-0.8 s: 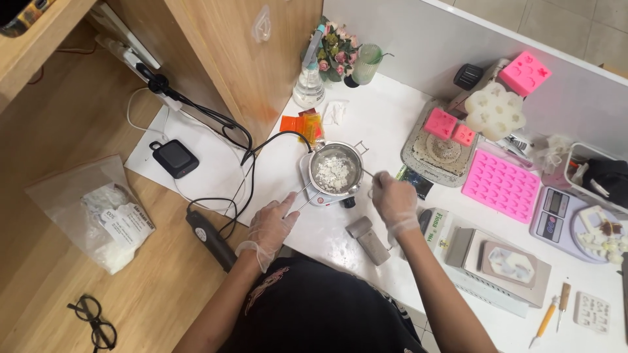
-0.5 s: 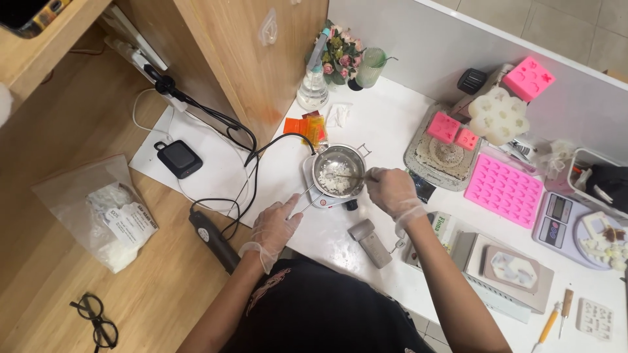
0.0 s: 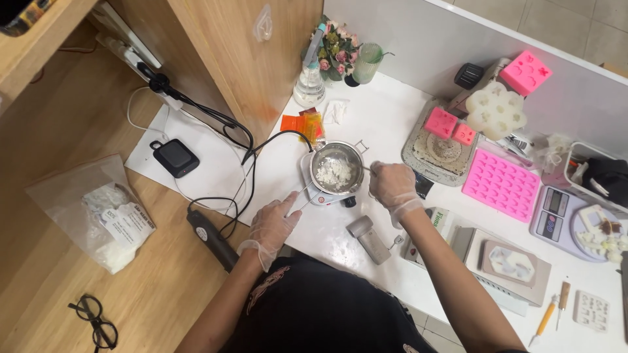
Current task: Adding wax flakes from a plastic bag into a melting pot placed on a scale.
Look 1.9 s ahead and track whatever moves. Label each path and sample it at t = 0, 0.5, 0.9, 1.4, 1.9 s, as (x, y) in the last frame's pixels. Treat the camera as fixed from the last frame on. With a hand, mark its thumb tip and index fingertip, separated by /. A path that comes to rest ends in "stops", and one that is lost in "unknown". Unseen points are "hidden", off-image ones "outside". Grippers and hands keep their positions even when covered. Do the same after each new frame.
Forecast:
metal stirring spoon: (361, 167) (359, 181) (352, 174) (357, 182) (345, 187)
right hand: (374, 178)/(373, 175) (365, 188)/(366, 183) (370, 180)/(368, 176) (365, 187)/(366, 183) (362, 194)/(362, 190)

